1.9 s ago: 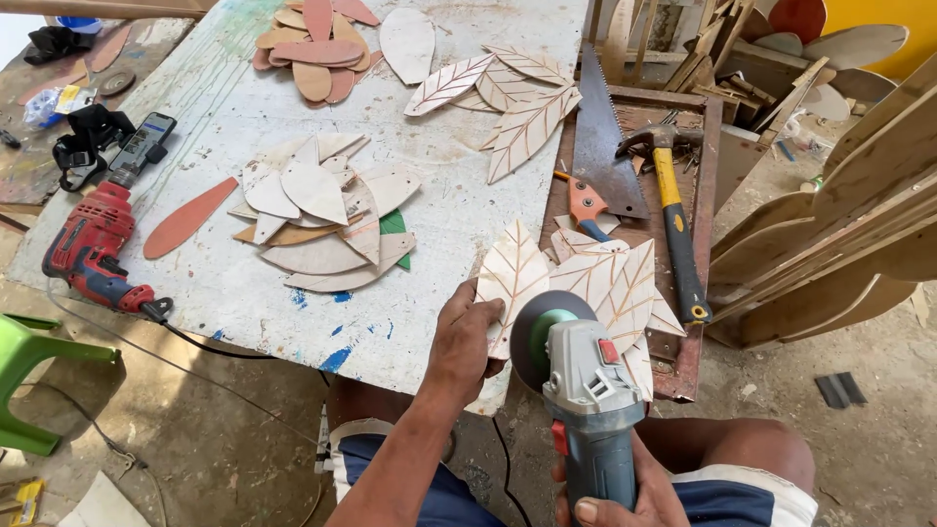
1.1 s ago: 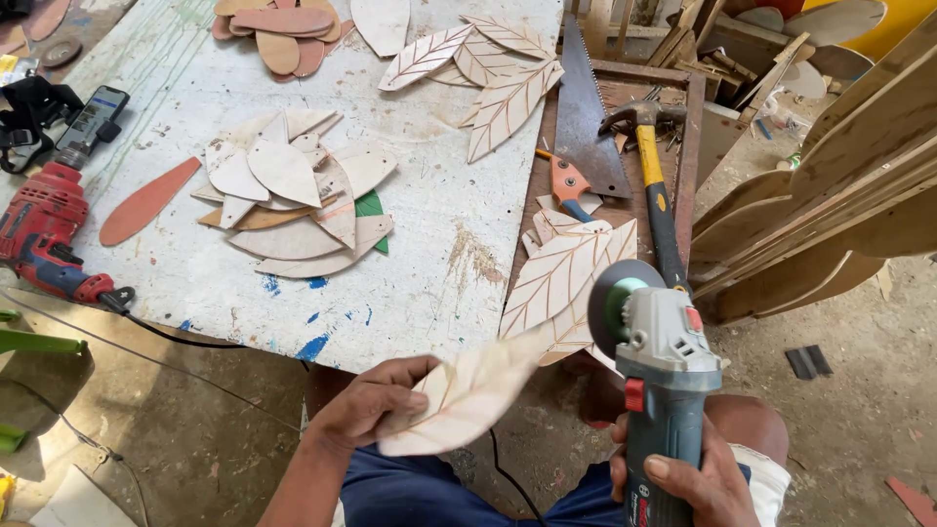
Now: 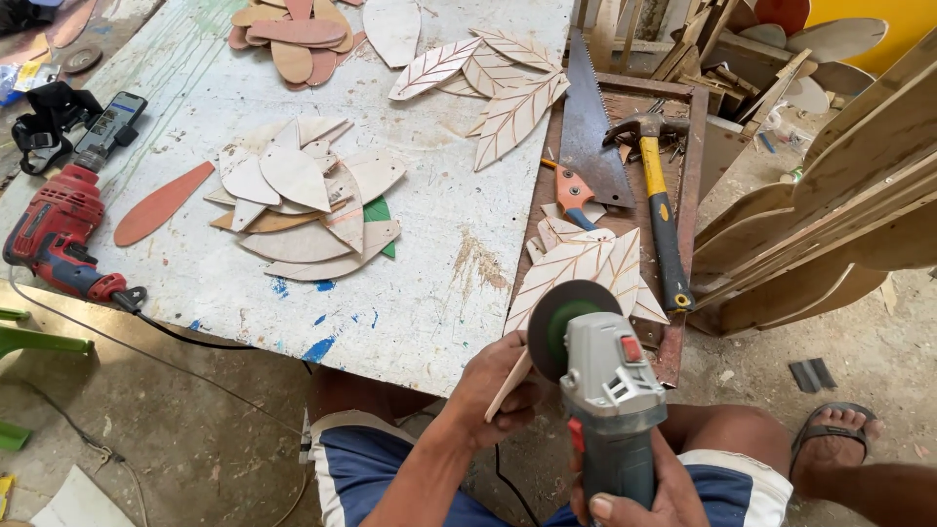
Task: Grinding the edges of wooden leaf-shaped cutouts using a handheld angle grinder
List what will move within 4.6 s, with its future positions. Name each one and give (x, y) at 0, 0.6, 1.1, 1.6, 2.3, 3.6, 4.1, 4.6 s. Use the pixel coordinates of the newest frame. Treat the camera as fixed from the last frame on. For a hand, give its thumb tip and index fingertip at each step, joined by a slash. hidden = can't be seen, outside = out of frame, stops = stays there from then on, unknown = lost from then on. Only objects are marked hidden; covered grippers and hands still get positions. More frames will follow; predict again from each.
angle grinder: (609, 392) (676, 383) (593, 412) (680, 390) (621, 351) hidden hidden (681, 363)
veined wooden leaf with half-pink back: (509, 384) (482, 391) (475, 407) (462, 375) (521, 348) (549, 245) stops
veined wooden leaf with plain back: (520, 122) (520, 122) (520, 122) (520, 122) (520, 122) (520, 122) (535, 85) (522, 269)
left hand: (539, 346)/(542, 354) (489, 395)/(502, 380) (501, 379)/(511, 374) (413, 367)/(501, 365) (519, 372)/(514, 339) (510, 151)/(496, 139) (544, 116)/(507, 72) (511, 247)/(523, 223)
right hand: (594, 486)/(600, 405) (661, 456)/(648, 407) (579, 515)/(587, 416) (654, 461)/(651, 427) (601, 447)/(591, 383) unknown

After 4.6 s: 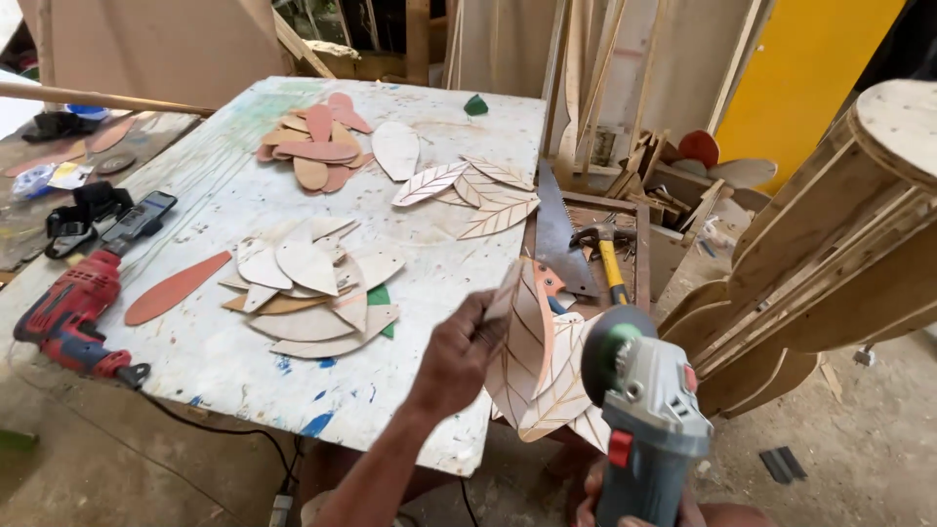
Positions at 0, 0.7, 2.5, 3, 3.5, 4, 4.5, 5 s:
angle grinder: (650, 417) (580, 435) hidden hidden (617, 458) (645, 440) (592, 413) (603, 441)
veined wooden leaf with plain back: (517, 340) (493, 387) (472, 336) (439, 321) (416, 342) (478, 380) (511, 410) (483, 369)
left hand: (508, 321)/(516, 303) (473, 380)/(486, 359) (477, 344)/(469, 335) (418, 300)/(423, 289) (343, 298)/(400, 281) (479, 338)/(469, 328) (508, 387)/(510, 385) (468, 362)/(472, 337)
right hand: (622, 514)/(620, 435) outside/(559, 458) unknown

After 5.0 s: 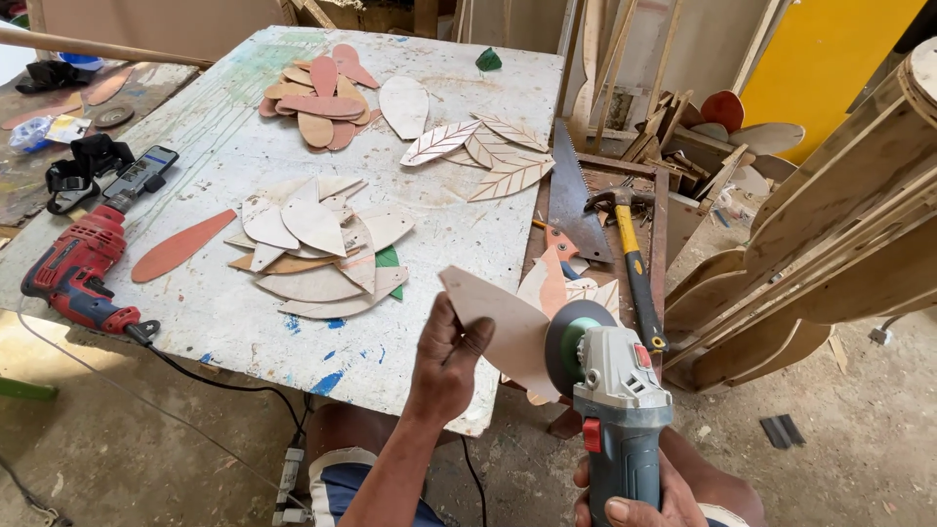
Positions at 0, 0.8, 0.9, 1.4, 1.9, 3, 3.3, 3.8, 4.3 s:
angle grinder: (618, 403) (635, 404) (619, 392) (622, 418) (615, 417) (607, 405) (613, 415) (649, 417) (588, 388)
veined wooden leaf with plain back: (501, 329) (480, 316) (486, 319) (473, 321) (473, 320) (478, 328) (474, 329) (479, 320) (485, 355)
left hand: (486, 321)/(489, 296) (463, 317)/(447, 282) (473, 321)/(465, 297) (454, 325)/(445, 303) (470, 326)/(464, 319) (485, 335)/(481, 335) (468, 335)/(463, 322) (454, 310)/(443, 290) (469, 309)/(480, 317)
right hand: (616, 490)/(597, 429) (629, 492)/(608, 434) (612, 492)/(590, 424) (625, 509)/(603, 446) (628, 506)/(597, 446) (612, 499)/(588, 435) (622, 501)/(595, 448) (643, 486)/(616, 465) (597, 496)/(566, 440)

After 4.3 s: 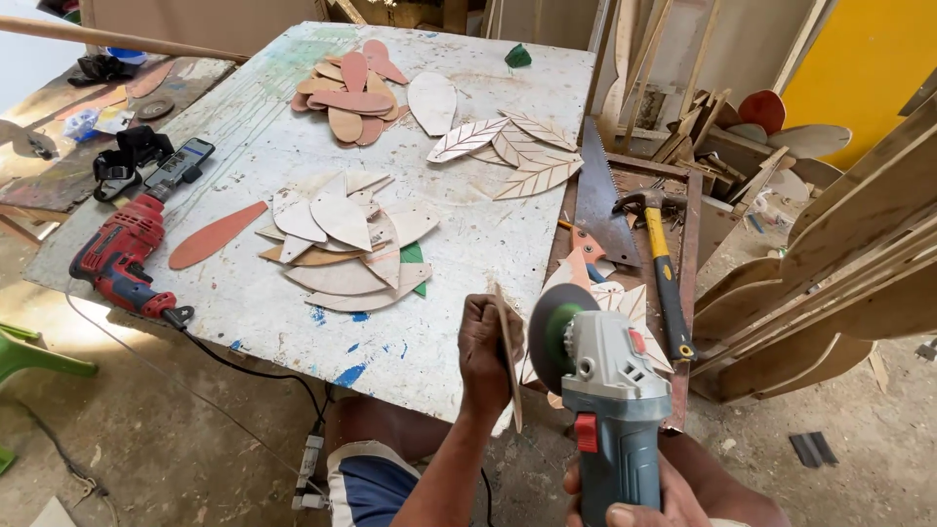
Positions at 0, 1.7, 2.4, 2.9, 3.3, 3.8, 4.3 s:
angle grinder: (612, 395) (659, 437) (657, 409) (620, 408) (614, 411) (628, 411) (621, 401)
veined wooden leaf with plain back: (508, 356) (473, 309) (500, 324) (506, 337) (510, 348) (507, 332) (505, 342)
left hand: (494, 309)/(504, 317) (447, 251)/(471, 248) (470, 346)/(493, 319) (456, 352)/(501, 323) (478, 340)/(511, 330) (497, 346)/(518, 328) (497, 351)/(509, 335)
right hand: (617, 506)/(586, 447) (658, 526)/(634, 472) (648, 514)/(625, 445) (632, 503)/(600, 441) (627, 519)/(591, 455) (646, 512)/(597, 449) (645, 503)/(592, 444)

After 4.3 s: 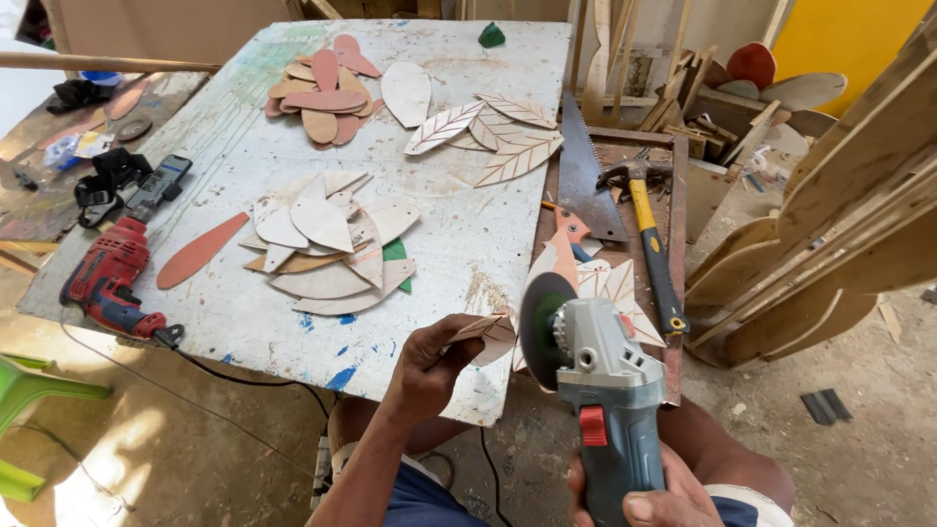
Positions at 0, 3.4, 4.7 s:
angle grinder: (606, 384) (657, 355) hidden
veined wooden leaf with plain back: (486, 334) (525, 289) (525, 289)
veined wooden leaf with pink-patched back: (518, 160) (522, 306) (436, 251)
left hand: (479, 344)/(489, 327) (517, 311)/(518, 276) (468, 266)/(452, 242)
right hand: (634, 487)/(582, 429) (624, 446)/(615, 391) unknown

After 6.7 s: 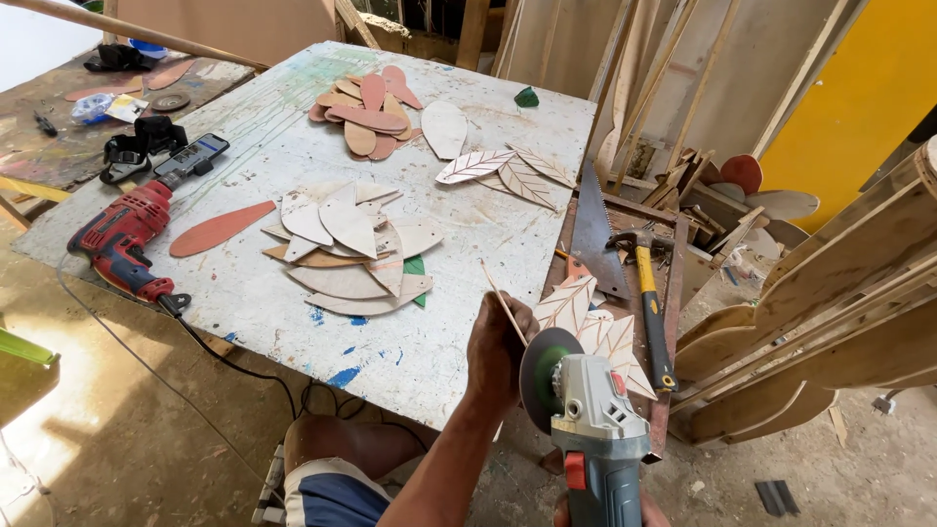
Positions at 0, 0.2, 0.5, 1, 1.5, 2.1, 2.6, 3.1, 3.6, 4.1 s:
angle grinder: hidden hidden hidden (641, 430) (600, 399) (604, 429) (635, 441) (553, 418) (560, 439) (600, 449)
veined wooden leaf with pink-patched back: (505, 305) (488, 296) (463, 297) (481, 322) (521, 363) (492, 323) (463, 346) (466, 338) (470, 328) (451, 323)
left hand: (488, 296)/(510, 305) (468, 279)/(491, 279) (454, 270)/(474, 263) (483, 307)/(481, 296) (517, 351)/(525, 344) (480, 332)/(466, 330) (442, 315)/(461, 294) (464, 317)/(484, 336) (448, 304)/(478, 320) (449, 293)/(448, 301)

